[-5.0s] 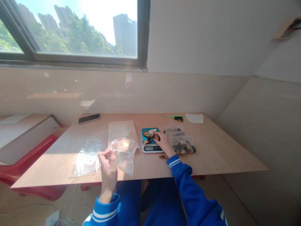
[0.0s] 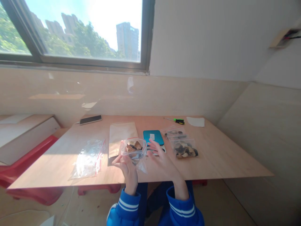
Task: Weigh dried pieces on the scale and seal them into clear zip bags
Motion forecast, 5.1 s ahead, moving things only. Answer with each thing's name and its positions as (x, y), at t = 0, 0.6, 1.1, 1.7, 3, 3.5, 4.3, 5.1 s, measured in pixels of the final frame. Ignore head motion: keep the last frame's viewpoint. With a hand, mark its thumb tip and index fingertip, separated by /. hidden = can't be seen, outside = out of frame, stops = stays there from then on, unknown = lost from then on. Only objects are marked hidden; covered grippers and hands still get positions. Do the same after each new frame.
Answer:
clear zip bag: (134, 153) (147, 153) (140, 160) (140, 167) (134, 159) (140, 160) (141, 165) (144, 163)
bunch of dried pieces: (135, 148) (147, 154) (140, 161) (140, 168) (139, 162) (145, 162) (143, 169) (149, 166)
left hand: (126, 153)/(125, 145) (127, 152)/(130, 144) (124, 153)/(126, 151) (126, 157)/(127, 161) (119, 156)/(123, 156) (125, 154)/(126, 152) (118, 153)/(120, 155) (122, 155)/(123, 155)
right hand: (147, 151)/(148, 138) (162, 153)/(161, 150) (158, 156)/(153, 152) (161, 151)/(157, 146) (147, 150)/(142, 149) (156, 150)/(153, 148) (156, 153)/(155, 154) (163, 151)/(160, 151)

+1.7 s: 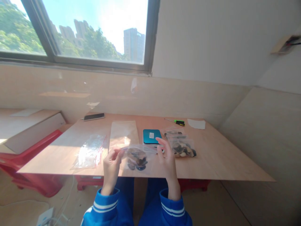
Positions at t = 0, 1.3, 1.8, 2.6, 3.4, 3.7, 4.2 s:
clear zip bag: (137, 159) (132, 152) (138, 153) (138, 158) (141, 157) (142, 157) (139, 156)
bunch of dried pieces: (137, 160) (137, 155) (142, 156) (140, 161) (145, 159) (146, 159) (141, 158)
left hand: (124, 149)/(125, 153) (118, 147)/(122, 148) (124, 146)/(125, 145) (117, 145)/(119, 148) (121, 146)/(122, 148) (122, 146)/(123, 148) (125, 146)/(125, 145)
right hand: (158, 146)/(154, 141) (145, 144)/(141, 144) (153, 144)/(151, 143) (153, 147)/(153, 149) (160, 146)/(158, 147) (160, 146)/(158, 147) (152, 145)/(149, 146)

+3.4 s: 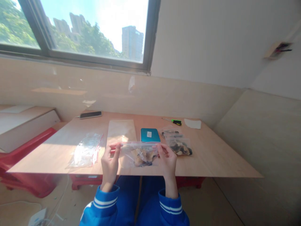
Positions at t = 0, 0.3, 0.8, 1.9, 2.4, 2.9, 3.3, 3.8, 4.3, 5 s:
clear zip bag: (140, 155) (141, 155) (138, 154) (140, 154) (138, 154) (138, 155) (138, 156) (139, 158) (138, 160) (138, 162)
bunch of dried pieces: (143, 158) (145, 157) (139, 156) (143, 155) (140, 157) (140, 157) (139, 159) (140, 160) (139, 163) (139, 165)
left hand: (119, 145)/(120, 146) (120, 145)/(121, 147) (124, 145)/(123, 143) (125, 147)/(125, 146) (128, 147)/(128, 146) (126, 148)/(125, 147) (130, 149)/(129, 150) (129, 150)/(128, 151) (131, 155)/(131, 153) (133, 155)/(134, 154)
right hand: (158, 145)/(156, 145) (158, 144)/(157, 145) (150, 144)/(148, 145) (154, 145)/(153, 146) (150, 145)/(148, 145) (151, 146)/(150, 147) (146, 149)/(145, 149) (147, 149)/(146, 150) (144, 152)/(143, 154) (142, 155)/(140, 153)

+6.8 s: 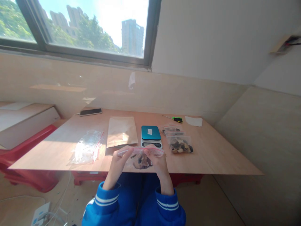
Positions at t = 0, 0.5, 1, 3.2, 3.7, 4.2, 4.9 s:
clear zip bag: (141, 158) (172, 152) (181, 147) stops
brown paper pouch: (122, 132) (122, 132) (122, 132) (123, 131) (129, 131) (126, 128) (128, 129)
bunch of dried pieces: (142, 161) (176, 156) (181, 149) (183, 147) stops
handful of dried pieces: hidden hidden hidden hidden (125, 136) (154, 128) (150, 133)
left hand: (135, 148)/(138, 152) (128, 145)/(136, 151) (114, 142)/(120, 144) (123, 133)/(127, 129) (124, 129)/(129, 125) (124, 123)/(127, 121) (126, 126)/(128, 123)
right hand: (145, 149)/(143, 151) (180, 143)/(176, 145) (183, 148)/(193, 142) unknown

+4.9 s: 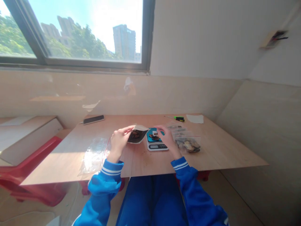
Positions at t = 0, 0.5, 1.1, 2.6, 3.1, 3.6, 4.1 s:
left hand: (133, 131)/(135, 127) (134, 141)/(136, 136) (129, 141)/(132, 135) (132, 128)/(133, 127) (135, 136)/(137, 133) (130, 138)/(132, 135) (130, 136)/(131, 133)
right hand: (157, 130)/(153, 128) (131, 142)/(127, 143) (133, 147)/(126, 148) (135, 135)/(131, 135) (132, 143)/(128, 140) (134, 145)/(130, 144) (153, 128)/(154, 124)

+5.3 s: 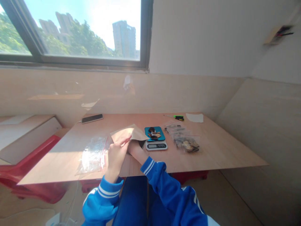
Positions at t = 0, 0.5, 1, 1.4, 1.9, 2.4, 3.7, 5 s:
left hand: (129, 141)/(131, 136) (125, 138)/(127, 134) (121, 136)/(123, 132) (122, 136)/(125, 132) (126, 143)/(129, 138) (125, 141)/(127, 137) (123, 141)/(124, 136) (126, 142)/(128, 138)

